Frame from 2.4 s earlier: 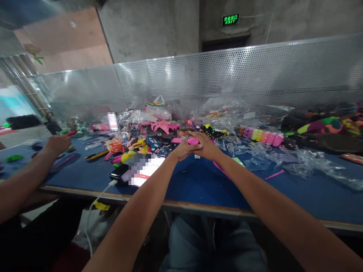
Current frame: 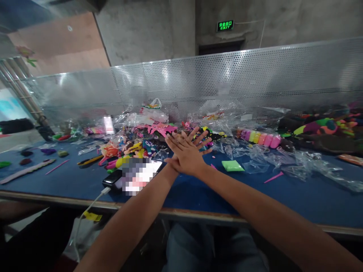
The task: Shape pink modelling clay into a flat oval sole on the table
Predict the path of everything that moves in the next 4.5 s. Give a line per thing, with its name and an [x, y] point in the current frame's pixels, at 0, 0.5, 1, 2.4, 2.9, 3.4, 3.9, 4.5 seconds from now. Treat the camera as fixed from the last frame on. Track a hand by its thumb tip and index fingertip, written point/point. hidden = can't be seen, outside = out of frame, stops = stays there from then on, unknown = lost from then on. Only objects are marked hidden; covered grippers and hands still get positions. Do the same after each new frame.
pink modelling clay: [192, 148] [191, 151] hidden [200, 139] [195, 149] [190, 151] [185, 153] hidden
left hand: [188, 138]/[188, 130] [181, 132]/[192, 128] [189, 132]/[201, 131] [197, 138]/[197, 136] [200, 137]/[204, 137] [195, 147]/[196, 138] [185, 132]/[183, 143] [204, 136]/[210, 131]
right hand: [169, 158]/[166, 138] [182, 155]/[177, 140] [181, 146]/[176, 135] [204, 126]/[203, 135] [196, 134]/[192, 134] [203, 129]/[196, 133] [194, 135]/[191, 138] [170, 157]/[171, 132]

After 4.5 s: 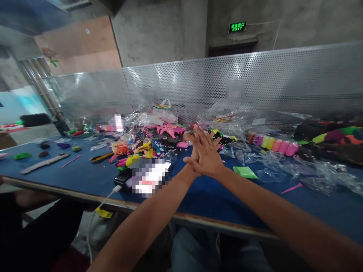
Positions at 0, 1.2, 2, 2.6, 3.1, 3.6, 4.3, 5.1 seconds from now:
pink modelling clay: hidden hidden [209, 145] [195, 152] [205, 149] [217, 147] [196, 147] [205, 144]
left hand: [217, 140]/[223, 135] [191, 139]/[197, 131] [200, 136]/[200, 134] [198, 137]/[196, 147] unknown
right hand: [183, 159]/[184, 134] [185, 158]/[183, 142] [213, 131]/[207, 138] [200, 141]/[198, 141] [187, 153]/[182, 142] [215, 129]/[213, 142] [197, 150]/[195, 140] [202, 148]/[200, 137]

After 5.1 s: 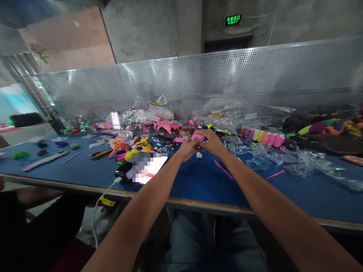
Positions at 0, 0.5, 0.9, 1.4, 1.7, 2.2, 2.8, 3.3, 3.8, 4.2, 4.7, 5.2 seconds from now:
left hand: [202, 137]/[202, 139] [205, 139]/[205, 140] [201, 136]/[203, 140] [196, 132]/[199, 136] [196, 132]/[197, 136] [186, 129]/[184, 131] [191, 128]/[200, 136] [197, 135]/[195, 132] [192, 131]/[192, 131] [201, 134]/[200, 136] [198, 128]/[206, 130] [192, 127]/[204, 124]
right hand: [196, 142]/[193, 132] [196, 144]/[191, 133] [193, 143]/[191, 133] [193, 146]/[191, 131] [196, 140]/[193, 133] [192, 140]/[190, 133] [194, 141]/[193, 132] [198, 138]/[198, 136] [197, 136]/[197, 135] [195, 140]/[198, 129] [192, 133]/[188, 125] [186, 136]/[179, 129]

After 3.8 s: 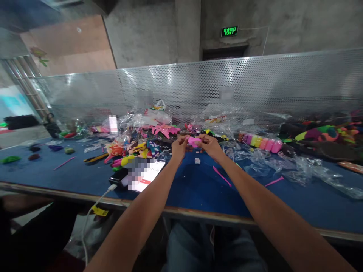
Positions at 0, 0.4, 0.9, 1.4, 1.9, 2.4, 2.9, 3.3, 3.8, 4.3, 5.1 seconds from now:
pink modelling clay: [194, 141] [193, 144] [196, 151] hidden hidden hidden hidden [203, 177] [211, 193] [206, 189] [212, 192]
left hand: [190, 137]/[190, 136] [200, 140]/[199, 142] [197, 134]/[205, 136] [190, 132]/[202, 130] [196, 132]/[206, 131] unknown
right hand: [196, 142]/[196, 140] [194, 146]/[197, 135] [190, 139]/[187, 131] [184, 142]/[177, 135] [179, 146]/[177, 133] [162, 187]/[156, 151] [171, 185]/[164, 163] [216, 165]/[212, 160] [239, 183]/[237, 180] [217, 190]/[213, 180] [227, 179]/[227, 181]

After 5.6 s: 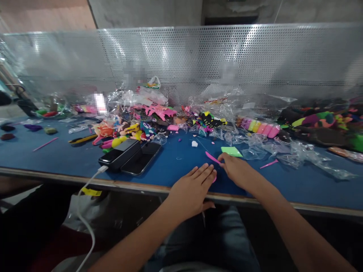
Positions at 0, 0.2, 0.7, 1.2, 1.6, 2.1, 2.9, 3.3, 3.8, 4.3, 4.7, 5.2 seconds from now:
pink modelling clay: [213, 178] [214, 180] [212, 177] [212, 178] [208, 174] stops
pink plastic sculpting knife: [216, 160] [218, 162] [224, 170] [229, 167] [227, 169] [207, 168] [204, 171] [209, 172] [213, 176] [222, 182] [249, 175] [251, 169]
left hand: [216, 207]/[218, 174] [214, 206]/[218, 173] [213, 206]/[216, 172] [213, 206]/[217, 171] [201, 189]/[203, 172] [198, 188]/[204, 179] [199, 188]/[205, 176] [199, 188]/[205, 176] [213, 182]/[214, 167] [213, 183]/[214, 166] [207, 175]/[203, 165] [204, 175]/[204, 165]
right hand: [223, 163]/[220, 163] [226, 162]/[224, 163] [232, 171]/[232, 174] [234, 171]/[234, 174] [231, 176]/[232, 181] [216, 173]/[215, 177] [218, 176]/[213, 177] [219, 176]/[215, 177] [222, 179]/[217, 179] [235, 190]/[231, 193] [257, 180]/[259, 185] [212, 167]/[208, 163]

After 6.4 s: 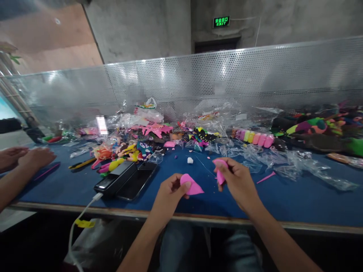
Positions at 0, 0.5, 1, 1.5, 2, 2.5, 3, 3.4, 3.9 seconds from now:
pink modelling clay: [192, 185] [193, 196] [195, 198] [192, 183] [193, 135] [196, 142] [193, 143] stops
half-oval piece of pink clay: [220, 170] [210, 185] stops
left hand: [192, 181]/[191, 184] [191, 191]/[191, 181] [198, 217]/[199, 187] [193, 181]/[190, 174] [194, 133]/[192, 137] [194, 139]/[193, 144] [192, 139]/[193, 142] [197, 142]/[195, 143] [191, 139]/[192, 144]
right hand: [213, 162]/[211, 166] [206, 176]/[204, 172] [206, 193]/[202, 175] [196, 188]/[196, 184] [195, 135]/[194, 134] [196, 145]/[194, 136] [196, 147]/[193, 139] [196, 147]/[192, 141] [195, 148]/[193, 142]

